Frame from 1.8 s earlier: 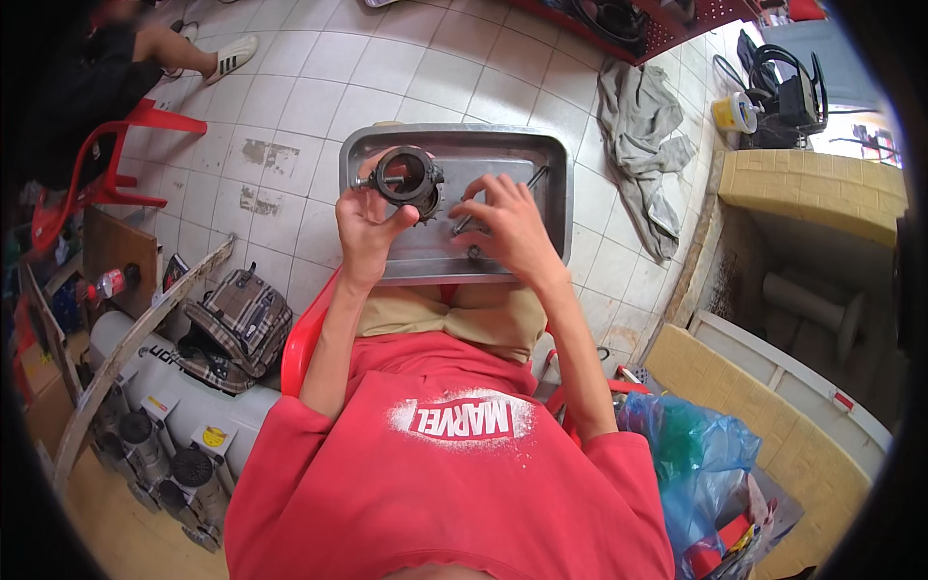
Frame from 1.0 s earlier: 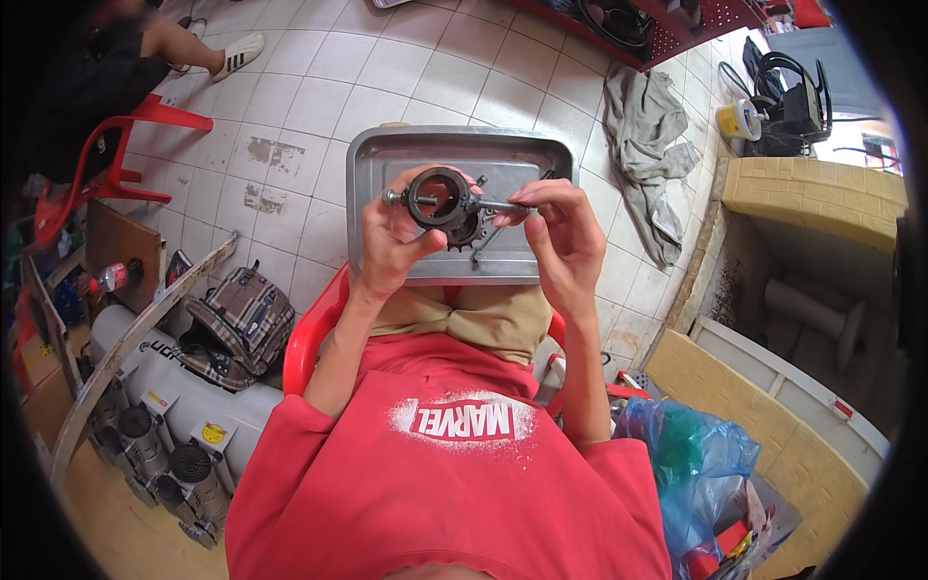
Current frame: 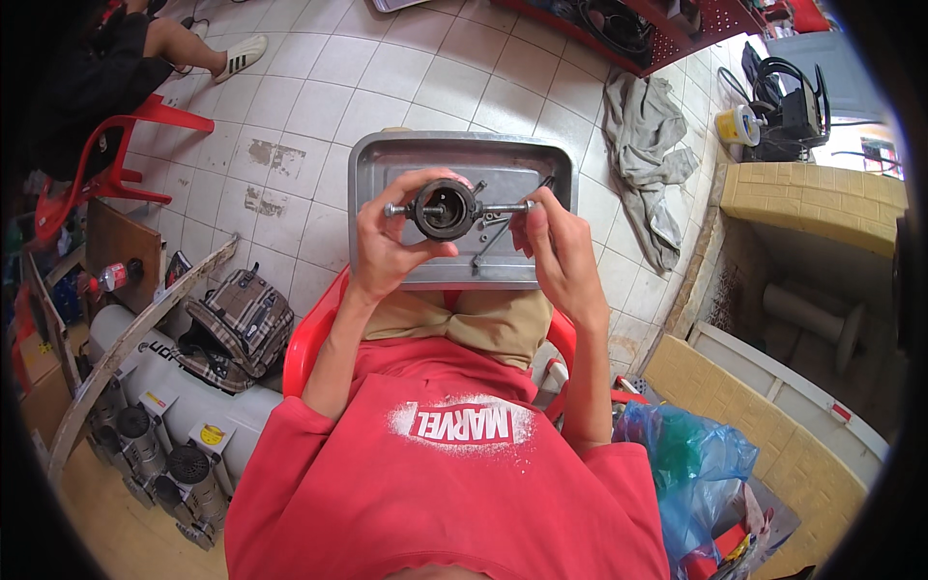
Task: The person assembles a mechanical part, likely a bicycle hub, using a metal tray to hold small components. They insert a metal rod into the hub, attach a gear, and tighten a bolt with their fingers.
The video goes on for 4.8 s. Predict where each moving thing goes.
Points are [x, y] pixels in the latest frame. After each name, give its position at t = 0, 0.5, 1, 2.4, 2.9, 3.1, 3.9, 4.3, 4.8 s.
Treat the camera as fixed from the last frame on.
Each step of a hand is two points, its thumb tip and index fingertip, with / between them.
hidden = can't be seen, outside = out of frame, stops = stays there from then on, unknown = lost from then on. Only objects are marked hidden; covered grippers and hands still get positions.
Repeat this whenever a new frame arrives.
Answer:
dark metal hub with sprocket: [444, 210] [456, 223] [455, 218] [458, 216] [459, 215] [460, 215] [466, 221] stops
silver hex bolt: [506, 209] [515, 223] stops
left hand: [463, 256]/[447, 175] [475, 270]/[461, 184] [474, 267]/[461, 184] [476, 265]/[463, 184] [476, 265]/[463, 185] [476, 264]/[463, 183] [476, 264]/[467, 190] stops
right hand: [520, 209]/[522, 227] [529, 216]/[529, 222] [523, 223]/[526, 217] [533, 212]/[535, 217] [535, 208]/[535, 227] [528, 224]/[531, 212] [526, 227]/[540, 184] [530, 219]/[549, 168] [523, 231]/[550, 173]

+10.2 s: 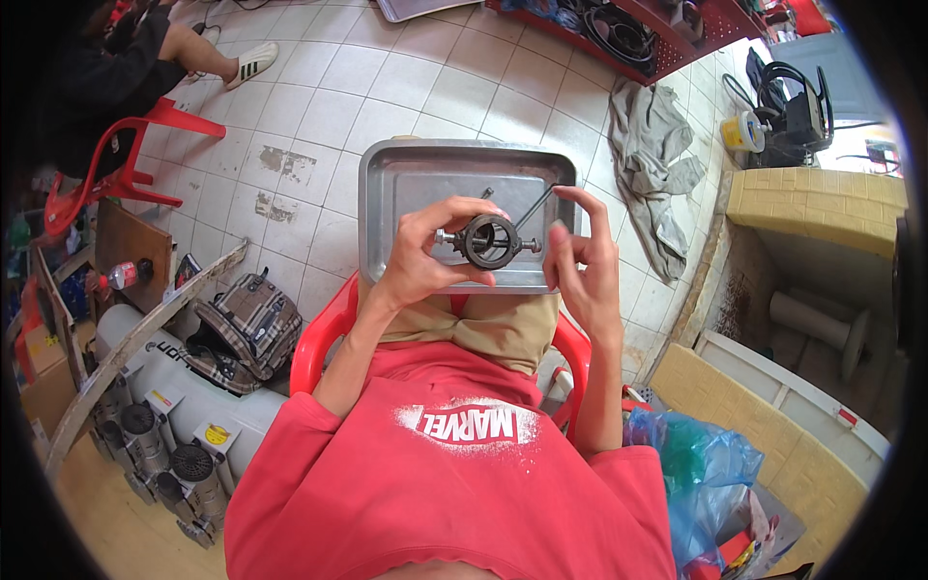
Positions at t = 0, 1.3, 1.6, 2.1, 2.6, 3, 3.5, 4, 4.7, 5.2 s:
dark metal hub with sprocket: [489, 241] [461, 228] [436, 225] [393, 223] [390, 227] [398, 229] [415, 226] [418, 223] [453, 226] [501, 195]
silver hex bolt: [532, 244] [501, 222] [476, 206] [407, 172] [406, 176] [415, 181] [425, 180] [430, 178] hidden hidden
silver hex bolt: hidden hidden [497, 226] [497, 226] [495, 231] [505, 223] [477, 232] [455, 230] hidden hidden
left hand: [497, 284]/[494, 212] [484, 262]/[460, 206] [463, 244]/[425, 212] [365, 176]/[399, 184] [357, 175]/[404, 180] [390, 215]/[399, 180] [452, 246]/[416, 178] [467, 250]/[425, 180] [487, 240]/[443, 178] [492, 214]/[462, 178]
right hand: [539, 240]/[565, 190] [566, 232]/[571, 207] [560, 237]/[569, 213] [520, 251]/[525, 234] [491, 236]/[497, 225] [506, 221]/[512, 213] [495, 246]/[509, 219] [484, 243]/[490, 219] [501, 232]/[507, 217] [518, 245]/[512, 232]

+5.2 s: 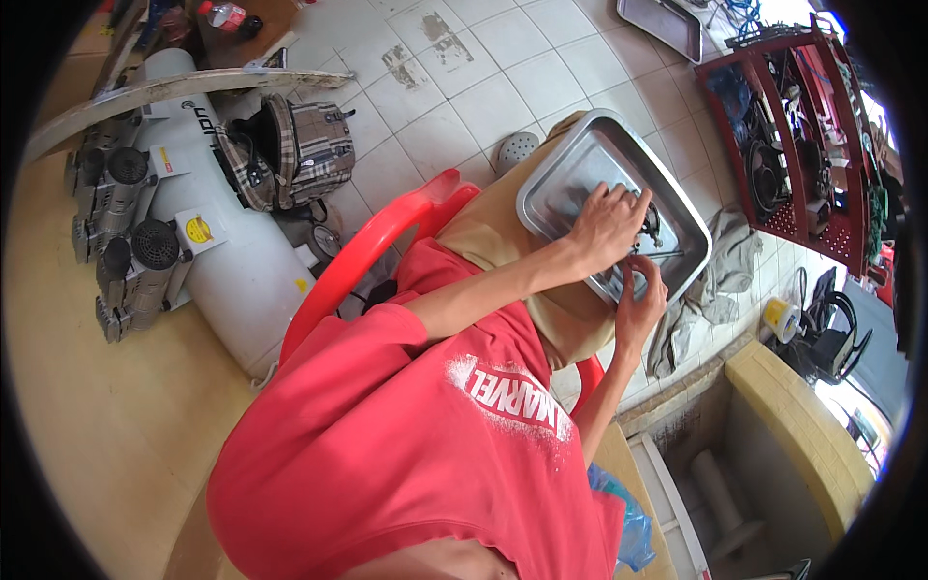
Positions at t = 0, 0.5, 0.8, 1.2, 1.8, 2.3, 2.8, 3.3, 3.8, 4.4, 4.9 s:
dark metal hub with sprocket: [645, 226] [519, 193] stops
steel parts tray: [613, 207] [615, 218] [598, 214] [579, 184] [644, 154] [622, 204] [631, 228] [712, 235] [784, 54] [645, 29] [551, 250]
left hand: [636, 236]/[644, 194] [601, 203]/[599, 193] [557, 244]/[555, 215] [534, 193]/[559, 195] [587, 145]/[601, 160] [579, 185]/[602, 197] [633, 172]/[617, 149] [698, 158]/[660, 143] unknown
right hand: [632, 271]/[637, 260] [602, 367]/[611, 370] [478, 398]/[488, 400] [439, 352]/[448, 367] [432, 307]/[428, 327] [587, 369]/[583, 366] [674, 289]/[660, 291] [771, 290]/[758, 295] unknown

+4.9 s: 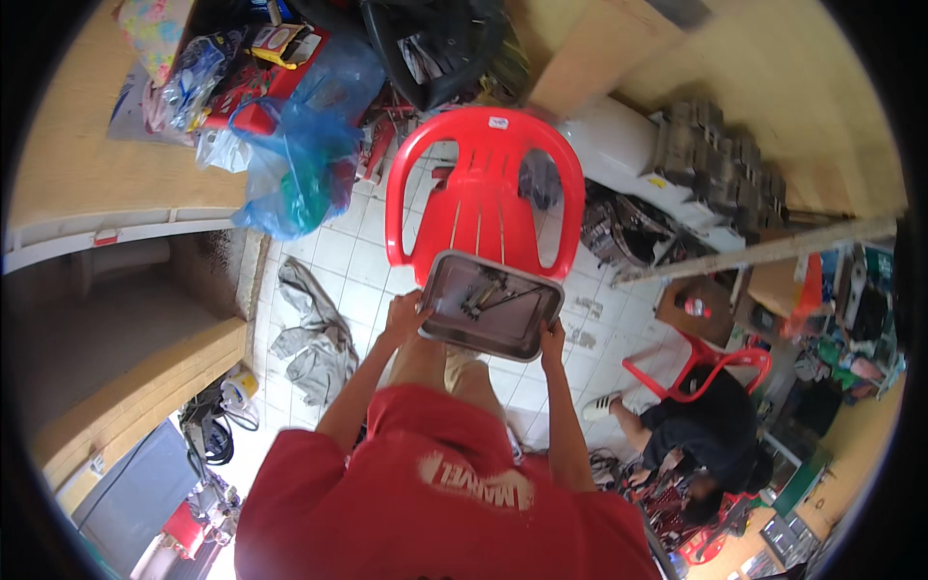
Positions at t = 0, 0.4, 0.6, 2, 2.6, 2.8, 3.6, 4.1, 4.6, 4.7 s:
steel parts tray: [490, 304] [471, 264] [472, 256] [486, 292] stops
left hand: [432, 312]/[419, 304] [432, 277]/[420, 269] [435, 264]/[423, 258] [404, 215]/[405, 195] [416, 153]/[440, 143] [413, 154]/[430, 147] [411, 171]/[422, 154] [463, 132]/[458, 138] [465, 137]/[459, 140] [460, 141]/[452, 142]
right hand: [542, 319]/[544, 312] [516, 254]/[521, 252] [516, 246]/[523, 243] [554, 345]/[573, 350] [398, 315]/[405, 310] [381, 300]/[390, 297] [354, 303]/[361, 299] [344, 305]/[347, 303] [345, 293]/[348, 291] [347, 293]/[350, 291]

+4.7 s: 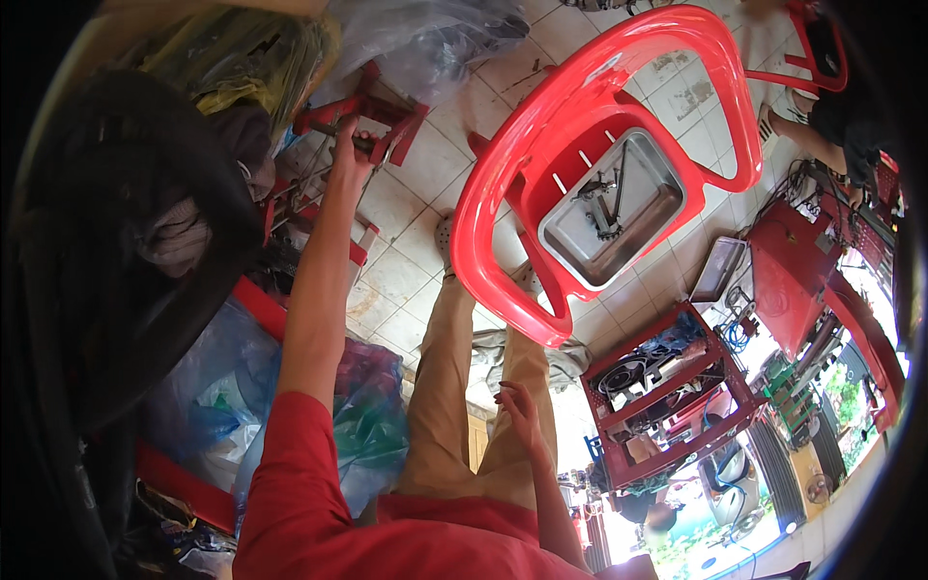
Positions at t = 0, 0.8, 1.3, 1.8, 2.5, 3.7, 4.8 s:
red metal stand: [362, 123] [401, 208] [428, 277] [479, 414] [605, 513] [823, 292] [789, 215]
left hand: [354, 119]/[353, 132] [382, 223]/[395, 227] [406, 302]/[418, 306] [464, 441]/[471, 447] [598, 556]/[597, 549] [829, 313]/[828, 302] [807, 230]/[810, 223]
right hand: [504, 395]/[502, 383] [532, 429]/[531, 414] [595, 446]/[593, 430] [570, 432]/[564, 422] [616, 527]/[583, 521] [822, 326]/[824, 311] [797, 252]/[786, 231]

